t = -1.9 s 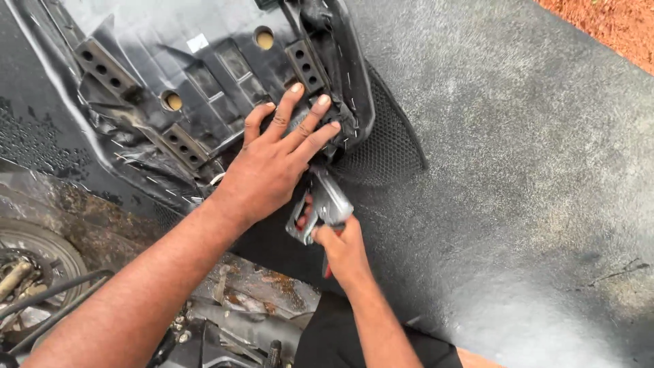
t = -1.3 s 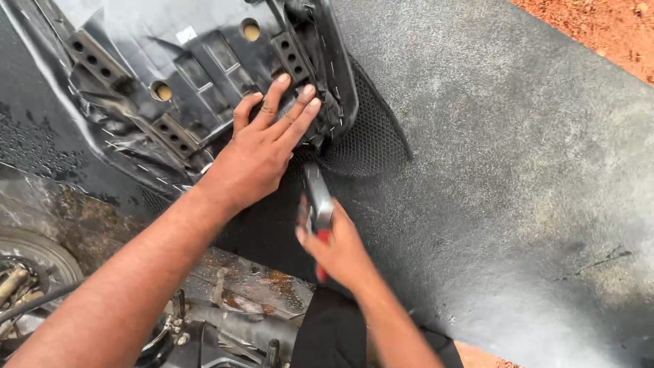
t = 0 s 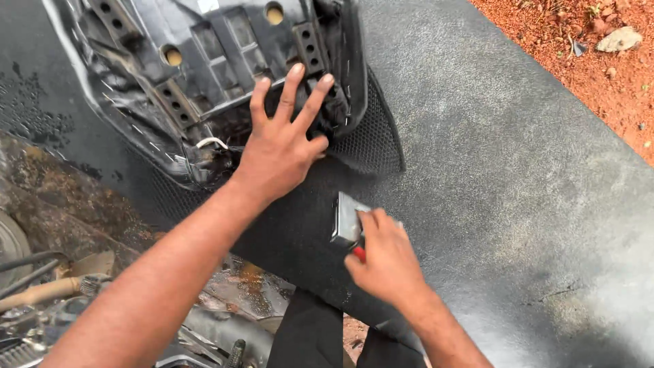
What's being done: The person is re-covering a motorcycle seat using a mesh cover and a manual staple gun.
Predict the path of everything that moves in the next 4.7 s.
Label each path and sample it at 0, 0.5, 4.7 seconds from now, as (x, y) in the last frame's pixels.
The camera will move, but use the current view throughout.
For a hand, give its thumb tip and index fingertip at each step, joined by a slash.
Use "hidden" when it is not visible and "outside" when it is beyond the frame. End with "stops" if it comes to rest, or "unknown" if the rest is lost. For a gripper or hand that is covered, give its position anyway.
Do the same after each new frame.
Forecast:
silver staple gun with red handle: (349, 223) (316, 156) (501, 310)
left hand: (321, 152)/(311, 146) (329, 121)/(327, 113) outside
right hand: (349, 256)/(360, 211) (334, 168)/(338, 151) (475, 319)/(484, 318)

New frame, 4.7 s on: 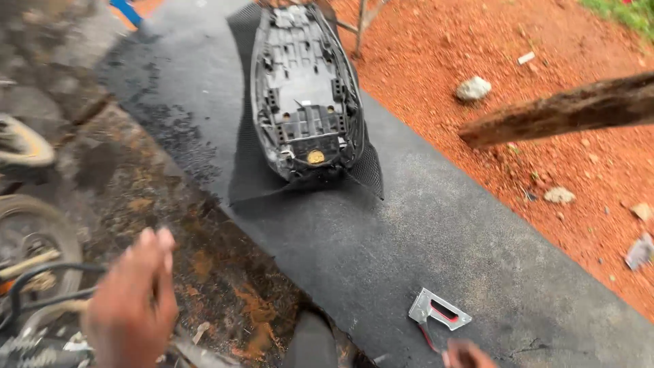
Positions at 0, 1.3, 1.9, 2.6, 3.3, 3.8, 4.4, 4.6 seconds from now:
motorcycle seat with black mesh cover: (304, 92) (304, 92) (304, 92) (319, 136) (309, 138) (291, 150) (296, 145) (305, 142)
silver staple gun with red handle: (437, 311) (437, 311) (437, 311) (460, 299) (343, 283) (344, 286) (465, 330) (489, 320)
left hand: (170, 259)/(171, 233) (310, 236)/(310, 200) (342, 287)/(340, 249) (350, 255)/(336, 245) (334, 225)/(328, 219) (290, 172)/(272, 149) (291, 171)/(277, 153) (279, 163)/(270, 150)
right hand: (444, 336)/(451, 340) (350, 244)/(344, 225) (398, 322)/(405, 295) (441, 327)/(465, 292) (352, 287)/(342, 282) (348, 278)/(341, 280) (443, 337)/(467, 333) (464, 322)/(494, 317)

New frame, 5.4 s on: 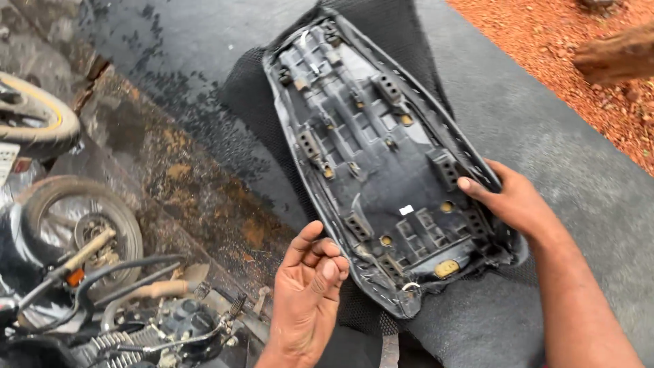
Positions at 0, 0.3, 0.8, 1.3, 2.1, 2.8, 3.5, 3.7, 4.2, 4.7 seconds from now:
motorcycle seat with black mesh cover: (386, 169) (390, 165) (459, 154) (428, 190) (463, 219) (463, 232) (476, 243) (476, 234) (410, 235) (431, 232)
left hand: (329, 263)/(320, 229) (322, 279)/(313, 232) (301, 260)/(313, 252) (332, 200)/(326, 182) (455, 127)/(439, 113) (480, 143)/(451, 138) (446, 158)/(441, 161) (418, 164)/(412, 169) (331, 219)/(337, 219) (348, 210)/(344, 217)
right hand: (459, 184)/(474, 165) (464, 198)/(480, 172) (501, 229)/(485, 176) (485, 294)/(507, 287) (473, 297)/(465, 289) (491, 310)/(477, 311) (563, 309)/(546, 312) (613, 265)/(589, 267) (501, 212)/(504, 206) (511, 190)/(531, 189)

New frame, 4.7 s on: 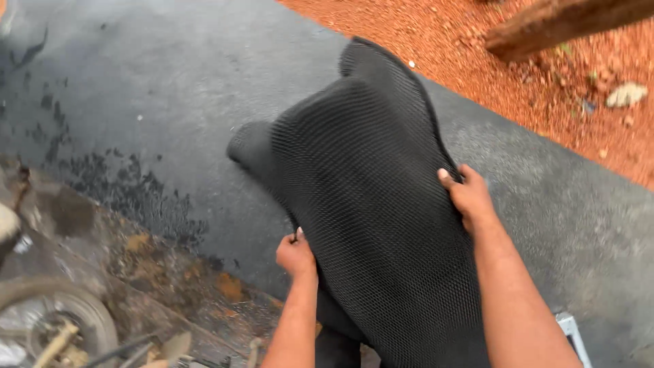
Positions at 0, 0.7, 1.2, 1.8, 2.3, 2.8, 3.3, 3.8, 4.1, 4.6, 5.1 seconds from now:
motorcycle seat with black mesh cover: (383, 230) (314, 179) (311, 191) (320, 166) (311, 175) (306, 184) (281, 196) (279, 195) (285, 200) (304, 191) (310, 211)
left hand: (299, 229)/(297, 237) (264, 204)/(279, 199) (195, 215)/(131, 153) (260, 68)/(259, 66) (257, 76)/(252, 83) (261, 115)/(265, 126) (247, 134)/(244, 127) (245, 124)/(237, 112) (251, 119)/(246, 121) (250, 158)/(238, 128) (268, 183)/(259, 154)
right hand: (441, 173)/(457, 167) (423, 135)/(437, 130) (333, 173)/(361, 163) (336, 98)/(327, 68) (304, 96)/(317, 92) (288, 120)/(309, 121) (275, 138)/(287, 131) (269, 130)/(267, 116) (265, 128)/(281, 124) (271, 127)/(280, 128) (368, 188)/(383, 180)

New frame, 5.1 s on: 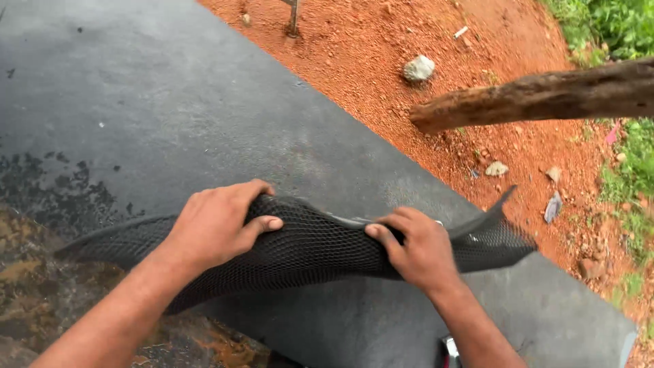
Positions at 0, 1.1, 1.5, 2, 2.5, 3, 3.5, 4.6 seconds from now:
motorcycle seat with black mesh cover: (322, 250) (334, 247) (329, 251) (330, 257) (314, 253) (314, 252) (308, 260) (352, 263)
silver staple gun with red handle: (451, 353) (451, 353) outside outside outside outside outside (456, 364)
left hand: (281, 222)/(270, 194) (326, 358)/(322, 352) (328, 359)/(325, 355) (330, 348)/(327, 352) (306, 335)/(304, 309) (307, 335)/(310, 310) (309, 338)/(321, 338) (292, 196)/(273, 173)
right hand: (367, 232)/(375, 226) (441, 357)/(476, 344) (451, 367)/(463, 357) outside (362, 353)/(372, 344) (356, 357)/(360, 357) (331, 361)/(352, 353) (416, 308)/(393, 298)

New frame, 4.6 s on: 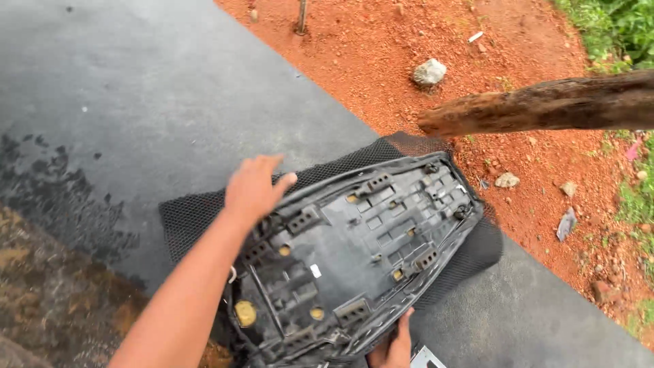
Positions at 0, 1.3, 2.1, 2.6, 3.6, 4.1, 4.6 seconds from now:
motorcycle seat with black mesh cover: (347, 256) (205, 254) (299, 189) (279, 177) (288, 133) (282, 224) (308, 214)
left hand: (293, 181)/(278, 158) (328, 303)/(309, 322) (346, 126)/(324, 116) (316, 112)/(300, 100) (329, 62)/(306, 59) (357, 175)/(331, 157) (346, 146)/(324, 118)
right hand: (408, 311)/(387, 298) (368, 321)/(332, 256) (379, 134)/(382, 129) (334, 151)/(367, 114) (343, 204)/(364, 159) (414, 210)/(465, 176) (393, 201)/(413, 170)

